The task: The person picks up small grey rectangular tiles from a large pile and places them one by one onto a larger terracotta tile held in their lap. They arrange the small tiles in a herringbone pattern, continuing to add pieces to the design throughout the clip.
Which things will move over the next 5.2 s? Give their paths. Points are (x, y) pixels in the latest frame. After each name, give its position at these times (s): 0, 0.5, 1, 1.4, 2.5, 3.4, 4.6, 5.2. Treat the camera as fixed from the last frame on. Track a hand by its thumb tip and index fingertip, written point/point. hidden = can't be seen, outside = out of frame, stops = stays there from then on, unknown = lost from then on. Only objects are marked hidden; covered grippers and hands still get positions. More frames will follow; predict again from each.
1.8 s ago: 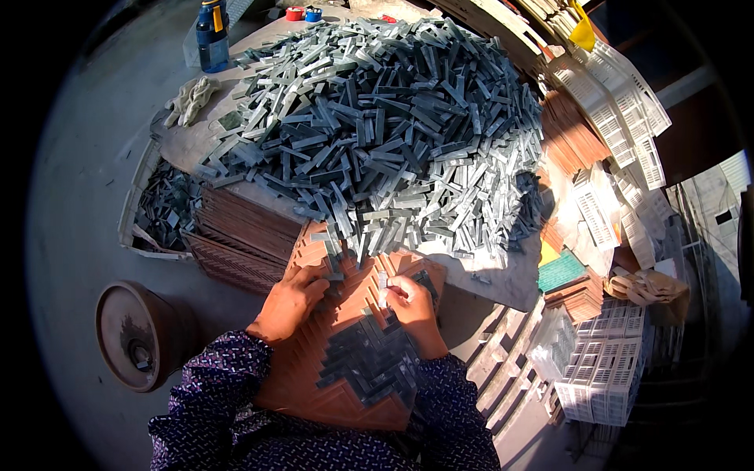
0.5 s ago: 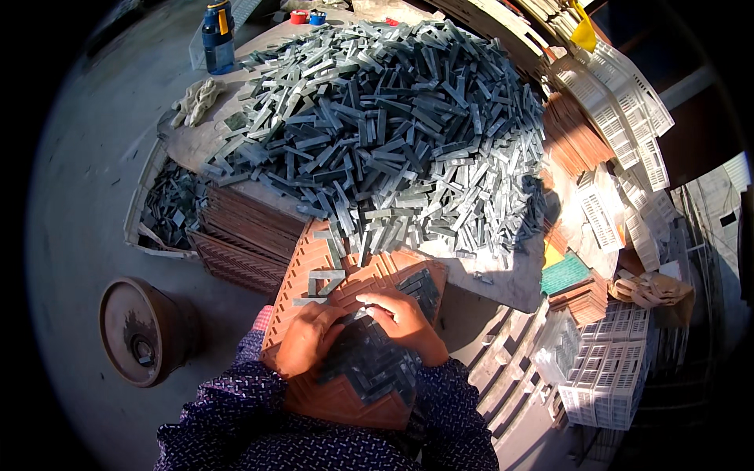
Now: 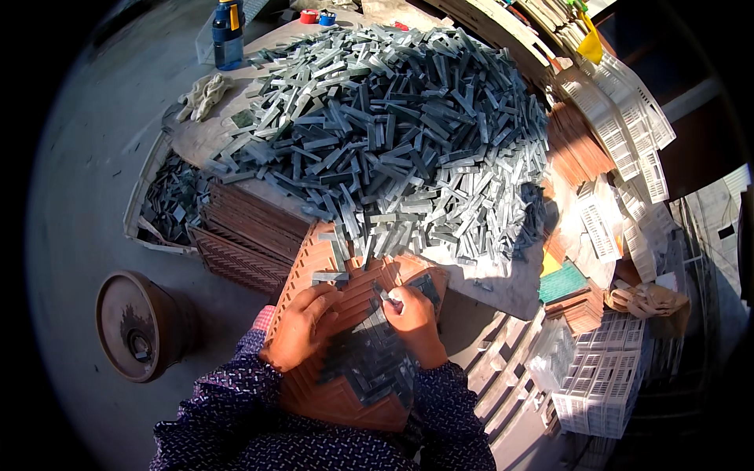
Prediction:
left hand: (331, 315)/(341, 297) (317, 313)/(324, 300) (287, 295)/(292, 285) (239, 283)/(244, 276) (336, 289)/(342, 283) (207, 352)/(211, 352) (209, 441)/(213, 447) (182, 419)/(184, 421)
right hand: (384, 303)/(391, 299) (385, 294)/(382, 280) (390, 336)/(392, 336) (438, 411)/(431, 414) (425, 344)/(427, 341) (425, 337)/(428, 331) (425, 421)/(423, 423) (385, 302)/(386, 290)

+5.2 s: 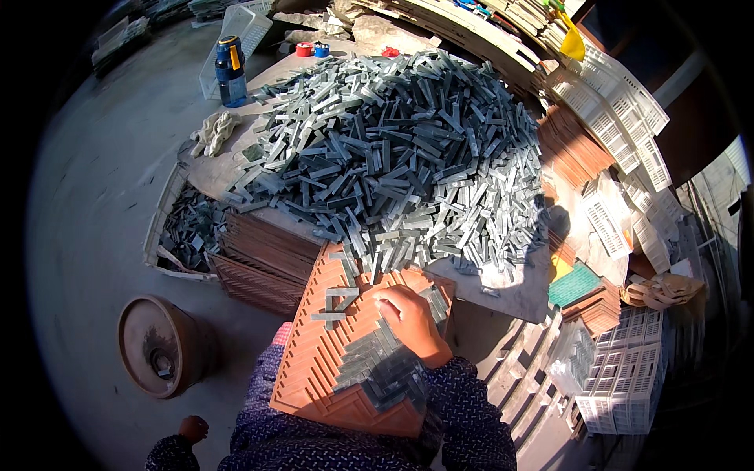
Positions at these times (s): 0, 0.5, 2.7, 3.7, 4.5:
small grey rectangular tile: hidden (385, 274) (455, 306) (413, 291) (398, 284)
small grey rectangular tile: (342, 292) (332, 305) stops
left hand: (206, 423)/(207, 425) (302, 327)/(304, 312) (419, 346)/(424, 306) (365, 365)/(370, 343) (341, 347)/(347, 335)
right hand: (383, 305)/(383, 294) (386, 281)/(382, 268) (473, 309)/(472, 307) (402, 297)/(408, 290) (402, 287)/(397, 271)

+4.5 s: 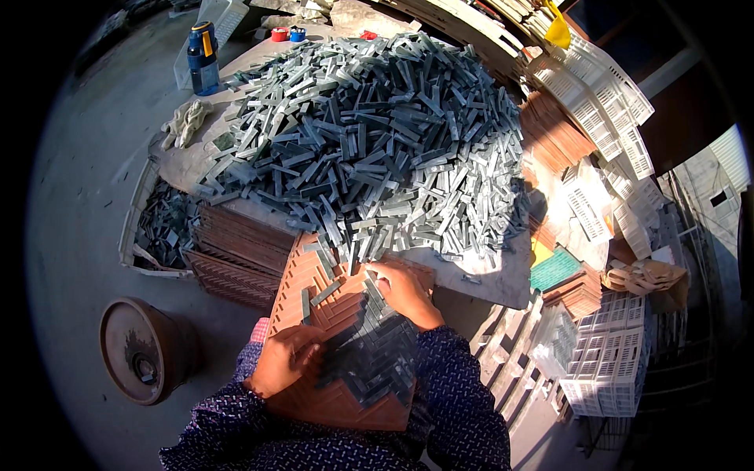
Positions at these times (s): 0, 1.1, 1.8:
small grey rectangular tile: hidden (303, 332) (227, 287)
left hand: (315, 350)/(321, 337) (296, 348)/(312, 346) (227, 287)/(233, 278)
right hand: (377, 280)/(371, 264) (313, 318)/(309, 315) (307, 304)/(300, 294)

